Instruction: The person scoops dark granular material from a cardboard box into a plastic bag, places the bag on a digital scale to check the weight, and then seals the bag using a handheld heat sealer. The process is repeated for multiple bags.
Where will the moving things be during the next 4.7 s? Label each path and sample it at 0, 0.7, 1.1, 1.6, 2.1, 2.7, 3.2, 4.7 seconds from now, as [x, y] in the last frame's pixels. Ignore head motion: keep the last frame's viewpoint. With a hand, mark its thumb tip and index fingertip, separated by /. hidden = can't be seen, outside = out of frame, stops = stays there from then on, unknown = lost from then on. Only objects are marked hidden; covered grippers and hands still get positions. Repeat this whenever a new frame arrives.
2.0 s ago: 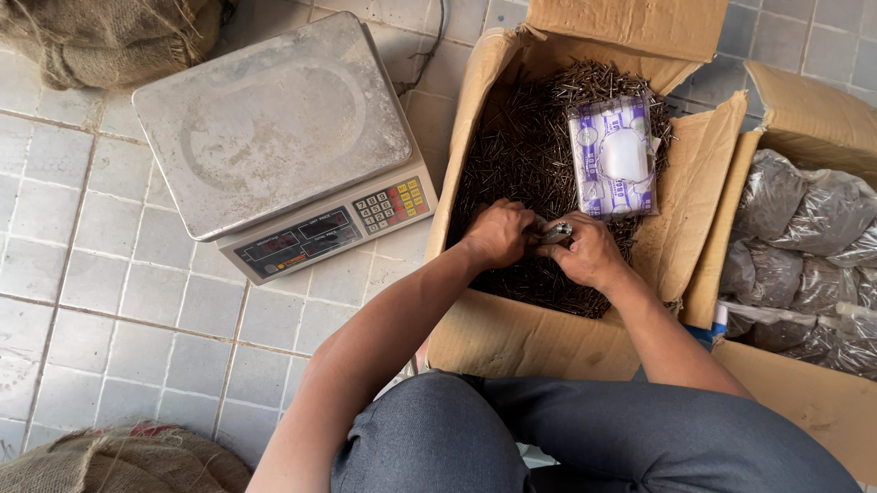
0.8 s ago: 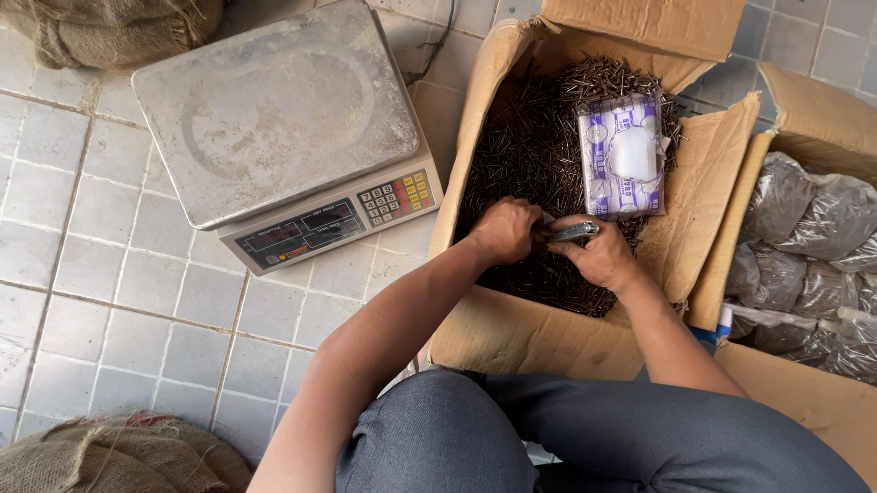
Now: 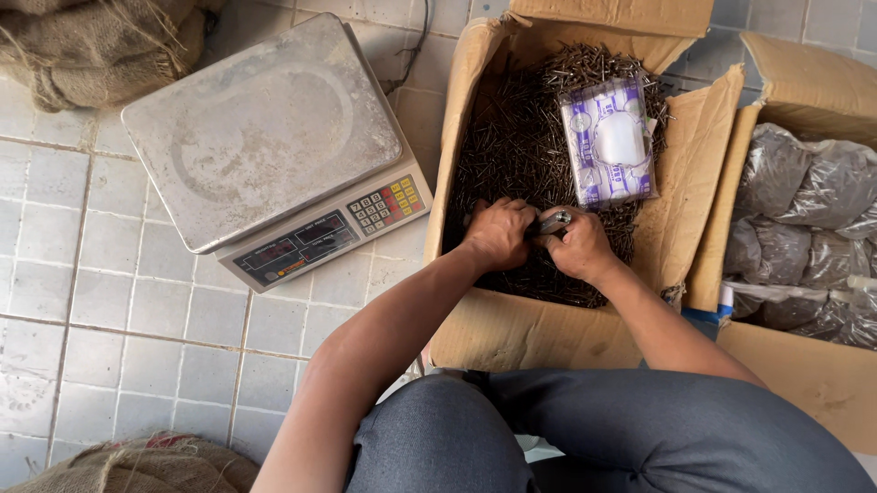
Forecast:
metal stapler with orange tip: [551, 222] [590, 195] [590, 170] [614, 115] [608, 103] [597, 135] [567, 136] [605, 104]
left hand: [534, 239]/[534, 221] [528, 255]/[526, 220] [575, 194]/[604, 130] [612, 144]/[606, 132] [595, 150]/[597, 111] [589, 103]/[566, 142] [563, 124]/[546, 156] [606, 125]/[588, 153]
right hand: [536, 236]/[539, 218] [587, 203]/[569, 193] [589, 158]/[574, 159] [610, 139]/[596, 137] [587, 138]/[584, 139] [605, 161]/[588, 159] [643, 156]/[620, 137] [624, 97]/[617, 95]

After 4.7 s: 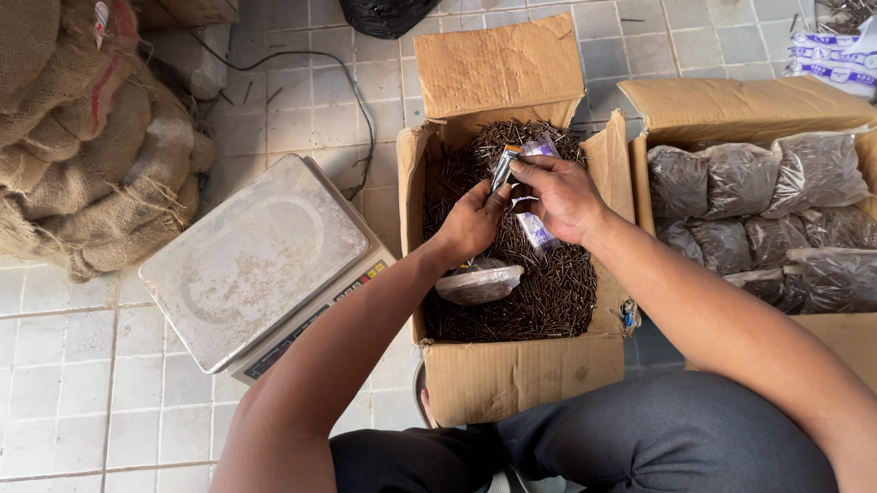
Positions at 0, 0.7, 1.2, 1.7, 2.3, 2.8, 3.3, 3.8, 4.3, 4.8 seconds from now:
left hand: [509, 186]/[506, 209] [516, 195]/[507, 202] [521, 185]/[514, 197] [513, 175]/[510, 199] [515, 182]/[510, 204] [515, 189]/[511, 200] [518, 193]/[512, 207] [515, 205]/[505, 218] [514, 197]/[507, 213] [520, 195]/[511, 210]
right hand: [510, 165]/[507, 163] [518, 184]/[516, 157] [517, 184]/[530, 163] [513, 160]/[509, 148] [511, 158]/[508, 151] [497, 172]/[500, 156] [497, 172]/[506, 158] [503, 181]/[507, 177] [508, 182]/[510, 185] [518, 177]/[517, 175]

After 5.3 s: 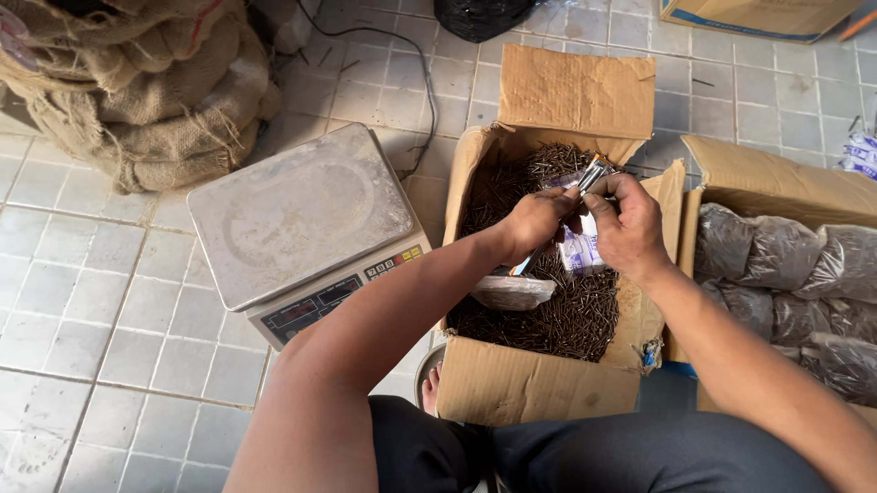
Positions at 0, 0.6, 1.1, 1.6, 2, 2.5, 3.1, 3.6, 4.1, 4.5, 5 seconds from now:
metal stapler with orange tip: [581, 186] [570, 191] [565, 185] [556, 196] [534, 227] [523, 237] [515, 230] [510, 217] [515, 213] [518, 209] [520, 205]
small green and white staple box: hidden hidden hidden hidden hidden [595, 208] [568, 207] [553, 218] [555, 224] stops
left hand: [579, 191]/[584, 213] [572, 171]/[582, 196] [578, 174]/[583, 193] [575, 187]/[570, 199] [552, 213]/[546, 222] [540, 223]/[533, 229] [534, 200]/[527, 222] [547, 194]/[531, 213] [557, 202]/[535, 213] [556, 208]/[531, 214] [567, 200]/[540, 208]
right hand: [592, 191]/[593, 190] [598, 187]/[594, 189] [585, 184]/[610, 148] [599, 196]/[603, 179] [607, 210]/[604, 197] [598, 219]/[602, 214] [572, 217]/[576, 209] [551, 221]/[562, 219] [559, 235]/[566, 232] [551, 247]/[561, 240] [553, 235]/[564, 239]

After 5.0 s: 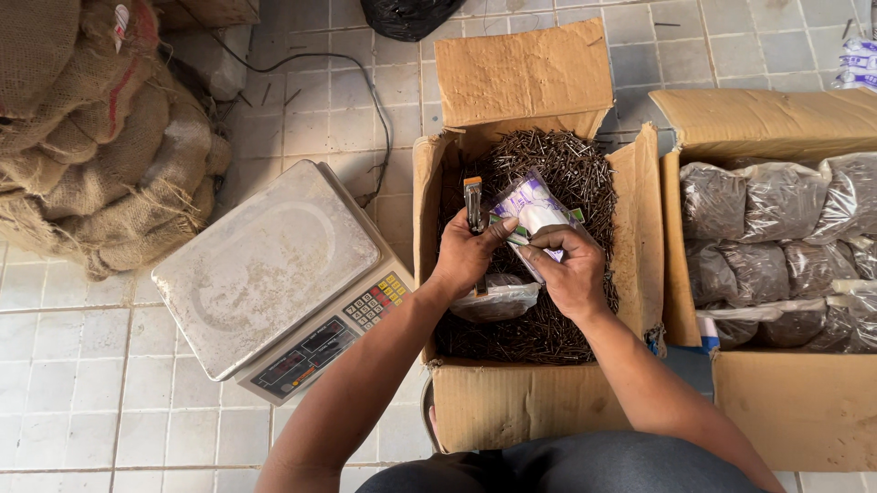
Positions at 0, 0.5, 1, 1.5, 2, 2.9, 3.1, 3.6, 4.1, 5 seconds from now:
metal stapler with orange tip: [476, 223] [475, 227] [476, 227] [486, 211] [505, 215] [490, 213] [460, 212] [462, 238] [472, 262] [477, 265]
small green and white staple box: [521, 237] [520, 238] [519, 239] [522, 243] [528, 245] [521, 242] [539, 250] [560, 196] [591, 200] hidden
left hand: [524, 209]/[498, 222] [520, 211]/[495, 221] [515, 217]/[492, 227] [533, 221]/[501, 224] [538, 236]/[504, 226] [537, 231]/[498, 226] [513, 213]/[481, 218] [495, 212]/[481, 239] [495, 229]/[497, 254] [500, 229]/[503, 255]
right hand: [520, 246]/[533, 248] [534, 250]/[545, 234] [530, 246]/[539, 221] [524, 244]/[533, 213] [525, 244]/[529, 213] [519, 237]/[507, 224] [542, 231]/[524, 222] [555, 209]/[560, 212] [580, 209]/[591, 219] [629, 218]/[621, 209]

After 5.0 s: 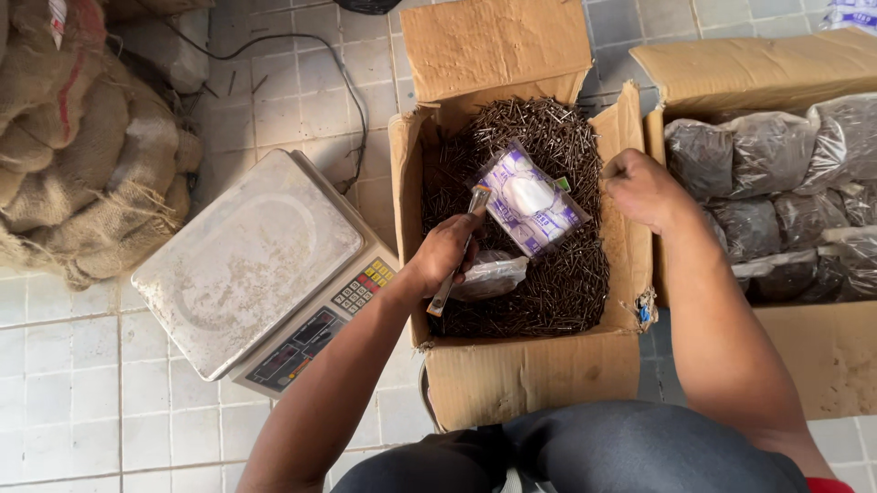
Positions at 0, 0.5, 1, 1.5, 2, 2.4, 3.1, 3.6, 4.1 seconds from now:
metal stapler with orange tip: [459, 249] [478, 253] [481, 254] [482, 250] [485, 250] stops
left hand: [479, 210]/[485, 236] [499, 233]/[501, 241] [486, 215]/[506, 233] [483, 229]/[503, 234] [487, 241]/[505, 236] [488, 245]/[502, 239] [491, 247]/[502, 242] [492, 246]/[504, 243] [498, 245]/[499, 250]
right hand: [613, 187]/[605, 178] [525, 208]/[514, 198] [522, 223]/[520, 205] [510, 221]/[507, 208] [506, 220]/[502, 213] [510, 224]/[497, 218] [508, 225]/[494, 220] [511, 227]/[500, 221] [510, 233]/[503, 228]

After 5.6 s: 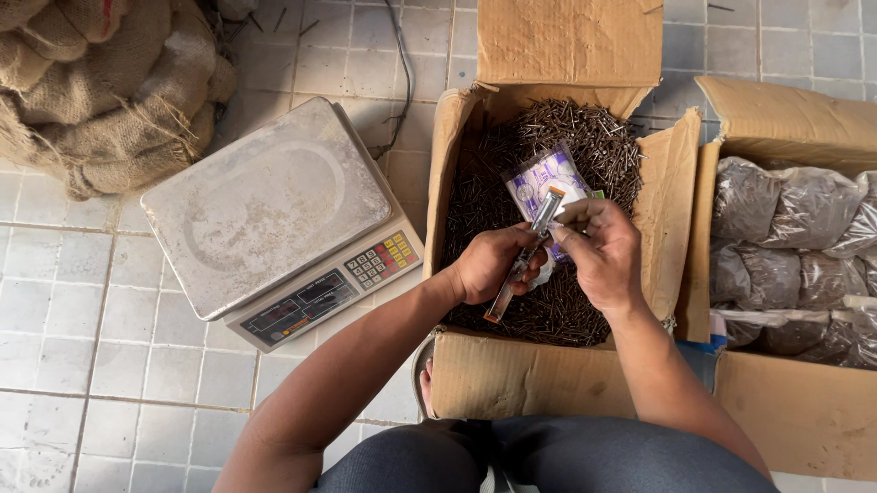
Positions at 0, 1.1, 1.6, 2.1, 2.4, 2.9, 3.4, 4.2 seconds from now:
metal stapler with orange tip: [525, 253] [503, 294] [541, 295] [540, 267] [562, 272] [570, 276] [562, 266] [535, 252]
left hand: [538, 237]/[549, 240] [499, 259]/[519, 272] [518, 271]/[521, 281] [531, 281]/[521, 255] [543, 285]/[540, 273] [545, 293]/[545, 278] [542, 289]/[534, 267] [518, 262]/[514, 239]
right hand: [557, 227]/[563, 211] [508, 250]/[507, 252] [515, 266]/[509, 259] [565, 268]/[556, 254] [581, 272]/[570, 263] [604, 270]/[560, 267] [591, 262]/[551, 259] [565, 266]/[525, 254]

